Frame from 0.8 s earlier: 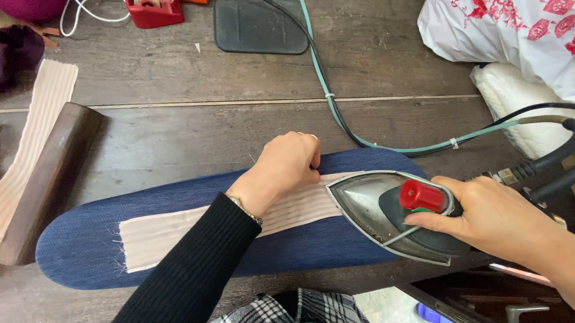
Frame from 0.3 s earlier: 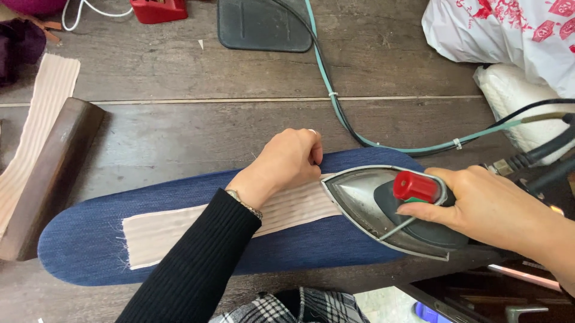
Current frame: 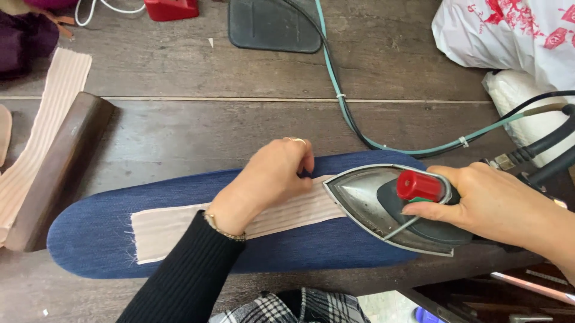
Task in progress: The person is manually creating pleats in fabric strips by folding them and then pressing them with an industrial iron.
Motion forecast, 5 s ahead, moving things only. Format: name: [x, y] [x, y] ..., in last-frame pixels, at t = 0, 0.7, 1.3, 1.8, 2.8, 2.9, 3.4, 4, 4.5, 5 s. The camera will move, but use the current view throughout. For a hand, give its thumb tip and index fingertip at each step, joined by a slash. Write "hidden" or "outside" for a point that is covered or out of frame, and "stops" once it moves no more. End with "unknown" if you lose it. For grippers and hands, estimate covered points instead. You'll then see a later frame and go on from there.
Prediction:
industrial steam iron with red knob: [404, 206] [388, 196] [383, 195] [377, 179] [365, 211] [360, 210] [381, 182] [348, 220] [329, 212] [391, 161]
left hand: [304, 182]/[306, 175] [218, 187]/[210, 180] [168, 211]/[158, 220] [248, 221]/[249, 201] [249, 230]/[251, 196] [247, 231]/[250, 198] [254, 233]/[254, 194] [235, 237]/[234, 197] [229, 241]/[227, 201] [135, 275]/[136, 253]
right hand: [406, 212]/[421, 188] [387, 207]/[399, 183] [378, 200]/[387, 184] [368, 175]/[384, 161] [352, 217]/[380, 197] [344, 214]/[374, 195] [367, 171]/[392, 177] [329, 226]/[349, 194] [303, 210]/[341, 205] [373, 127]/[422, 155]

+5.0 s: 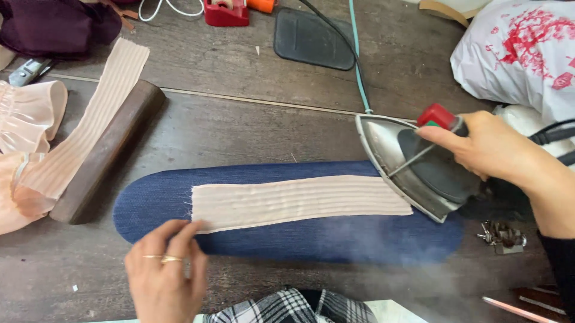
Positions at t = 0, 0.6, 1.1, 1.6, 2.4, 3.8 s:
industrial steam iron with red knob: [425, 166] [439, 151] [319, 58] [306, 62] stops
pale pink pleated fabric strip: [302, 199] [302, 199] [302, 199] [302, 199] [301, 199] [348, 216]
left hand: [195, 243]/[201, 222] [198, 196]/[176, 170] [199, 183]/[179, 158] [202, 189]/[180, 162] [205, 212]/[184, 215] [297, 224]/[310, 209]
right hand: [419, 132]/[463, 158] [442, 103]/[488, 142] [302, 25]/[322, 41] [331, 42]/[337, 44] [408, 204]/[414, 211] [417, 208]/[412, 197]

